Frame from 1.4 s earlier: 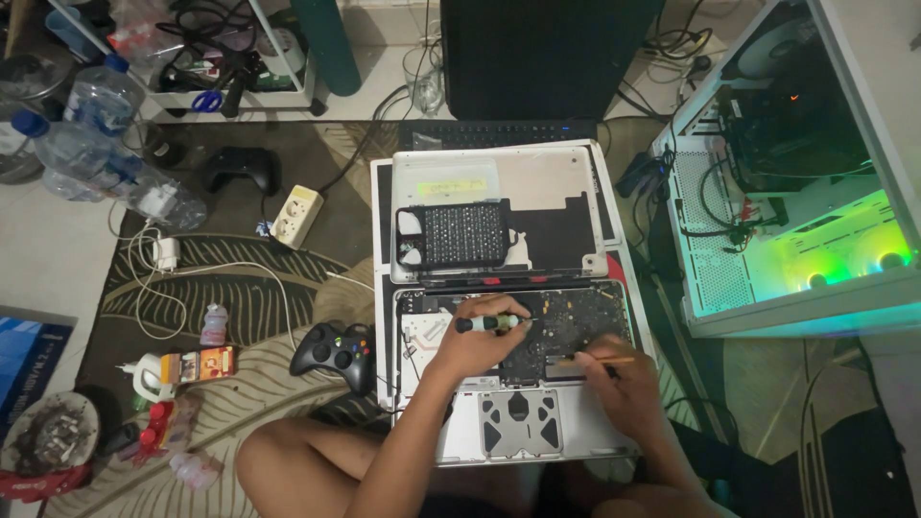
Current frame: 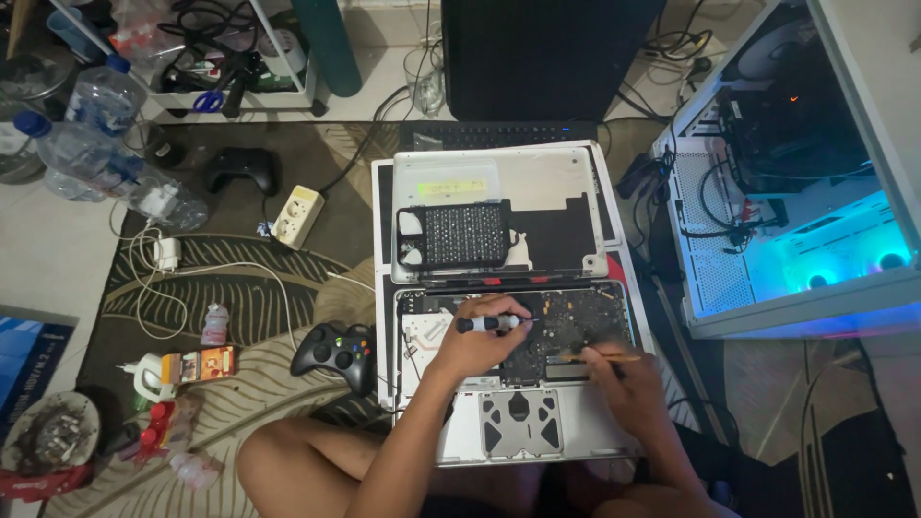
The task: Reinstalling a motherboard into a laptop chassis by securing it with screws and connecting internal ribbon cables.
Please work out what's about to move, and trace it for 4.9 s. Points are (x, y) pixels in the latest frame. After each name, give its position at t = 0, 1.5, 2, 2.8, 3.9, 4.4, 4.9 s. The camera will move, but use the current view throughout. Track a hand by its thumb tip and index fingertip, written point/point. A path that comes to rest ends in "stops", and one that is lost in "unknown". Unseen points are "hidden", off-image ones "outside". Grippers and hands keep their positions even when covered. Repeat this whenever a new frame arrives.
small orange-handled brush: (597, 357) (592, 361) (598, 357) (606, 348) (611, 352) stops
right hand: (590, 358)/(584, 359) (584, 363)/(576, 371) (593, 355)/(585, 373) (597, 349)/(596, 369) (606, 349)/(596, 359) (608, 345)/(617, 363) (609, 346)/(596, 357)

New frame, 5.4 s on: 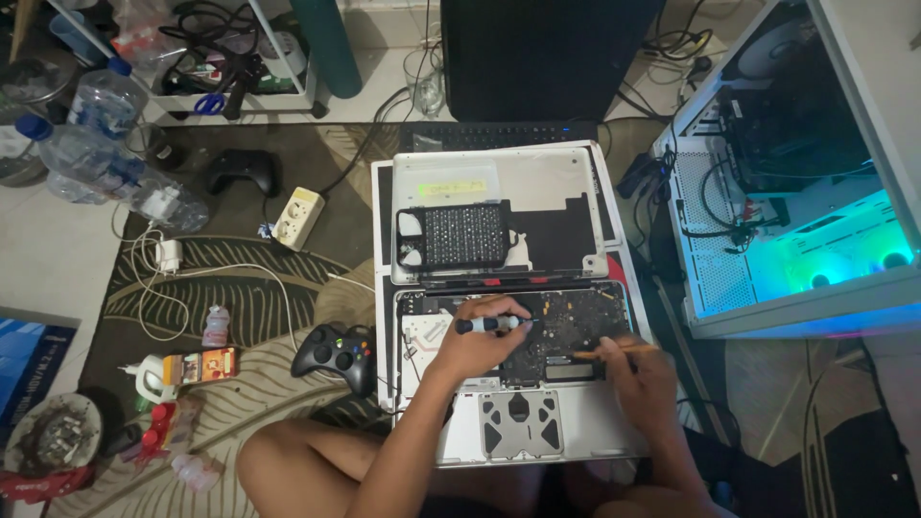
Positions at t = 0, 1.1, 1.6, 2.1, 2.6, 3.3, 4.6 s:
black and white screwdriver: (489, 324) (490, 323) (489, 323) (491, 324) (488, 324) (490, 323) (490, 302)
small orange-handled brush: (613, 351) (612, 347) (613, 344) (615, 344) (609, 344) (616, 352) (596, 316)
right hand: (608, 347)/(598, 356) (602, 349)/(597, 352) (605, 349)/(600, 345) (609, 346)/(601, 349) (599, 349)/(595, 362) (607, 345)/(602, 365) (604, 306)/(588, 319)

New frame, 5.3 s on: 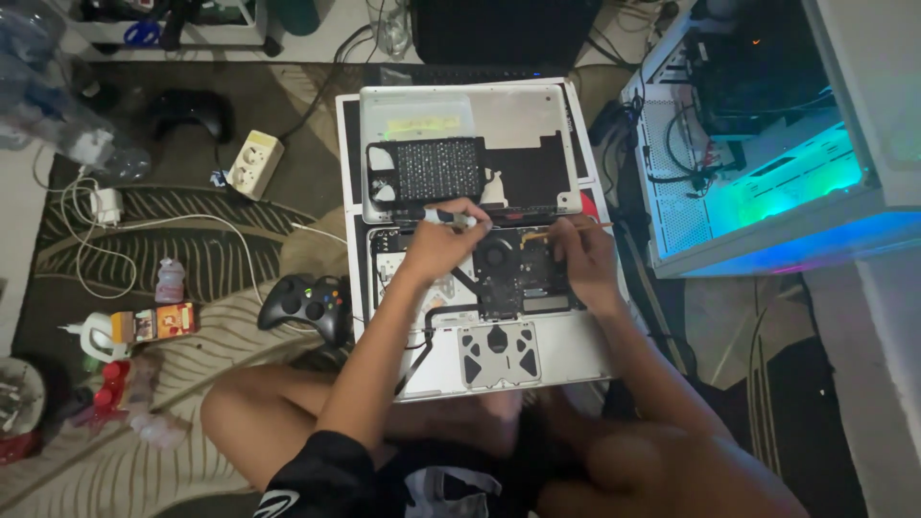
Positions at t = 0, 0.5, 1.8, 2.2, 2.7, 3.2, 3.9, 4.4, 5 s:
right hand: (565, 220)/(550, 237) (562, 219)/(549, 233) (558, 224)/(543, 239) (560, 219)/(545, 231) (556, 223)/(544, 230) (556, 224)/(545, 230) (558, 221)/(546, 226) (557, 225)/(550, 244) (546, 229)/(539, 254)

